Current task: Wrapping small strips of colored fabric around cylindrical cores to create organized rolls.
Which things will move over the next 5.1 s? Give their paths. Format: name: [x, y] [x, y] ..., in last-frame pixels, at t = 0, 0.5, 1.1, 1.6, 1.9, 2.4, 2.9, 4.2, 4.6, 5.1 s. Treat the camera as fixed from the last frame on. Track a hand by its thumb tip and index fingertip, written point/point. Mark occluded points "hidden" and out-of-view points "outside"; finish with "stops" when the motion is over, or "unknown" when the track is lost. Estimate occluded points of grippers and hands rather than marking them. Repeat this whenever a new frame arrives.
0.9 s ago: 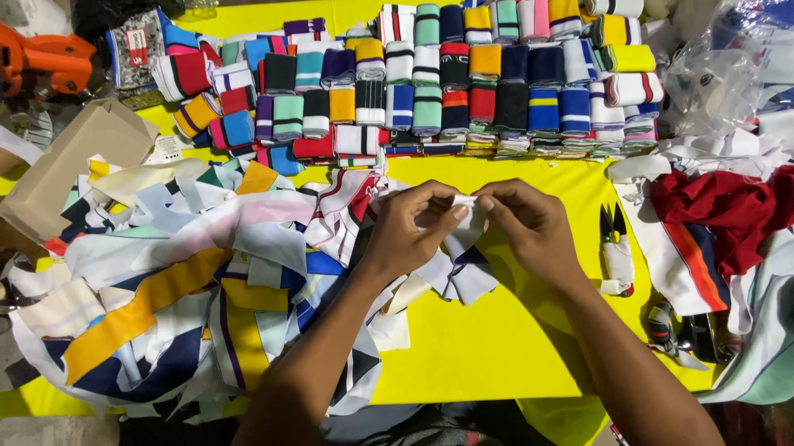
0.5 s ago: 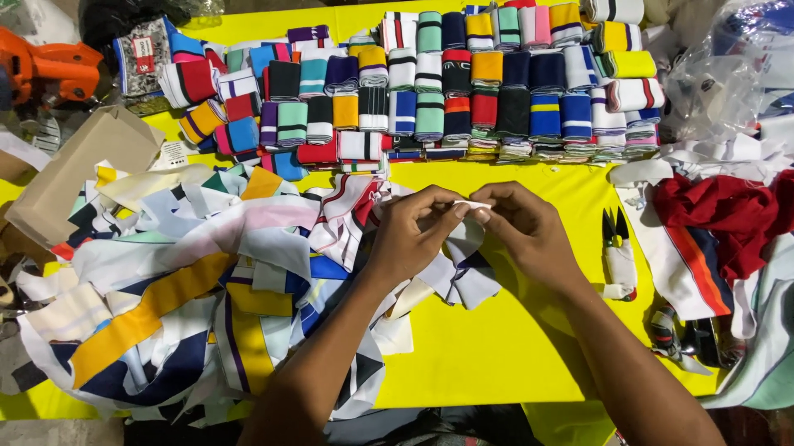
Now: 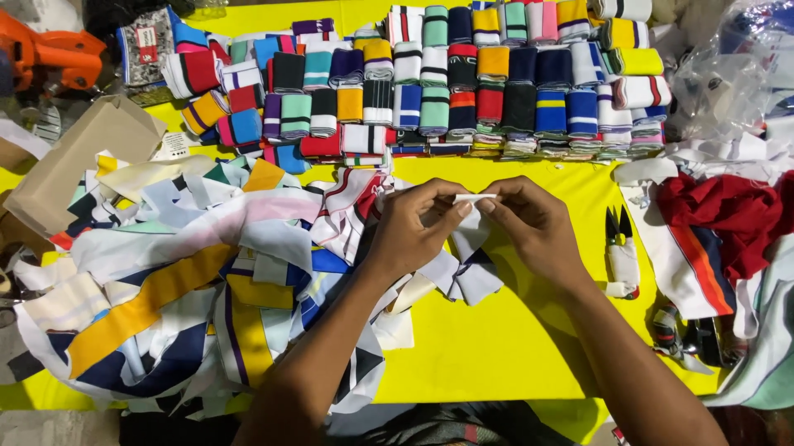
right hand: [485, 207]/[481, 194] [490, 202]/[485, 187] [498, 209]/[487, 192] [484, 215]/[482, 199] [492, 210]/[484, 199] [483, 217]/[482, 197] [483, 215]/[479, 195] [502, 211]/[490, 201] [487, 215]/[481, 196] [494, 208]/[476, 196]

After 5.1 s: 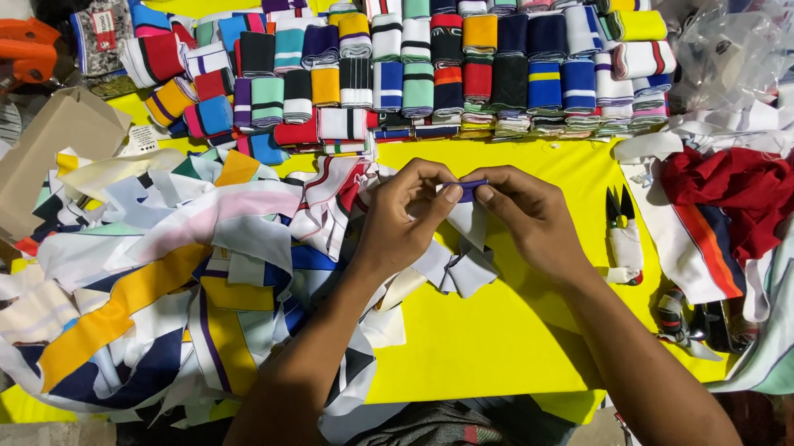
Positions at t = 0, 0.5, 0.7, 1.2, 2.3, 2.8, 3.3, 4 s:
white and purple fabric strip: [468, 211] [455, 204] [452, 208] [472, 203] [473, 214] [471, 208] stops
left hand: [456, 194]/[453, 181] [470, 209]/[445, 143] [481, 219]/[453, 143] [457, 191]/[456, 178] [459, 190]/[461, 192] [454, 187]/[455, 180] [455, 194]/[449, 182] [457, 204]/[456, 186]
right hand: [483, 194]/[463, 181] [479, 195]/[456, 180] [466, 202]/[446, 189] [488, 188]/[469, 171] [478, 205]/[475, 186] [472, 208]/[463, 186] [475, 204]/[463, 186] [480, 195]/[469, 182]

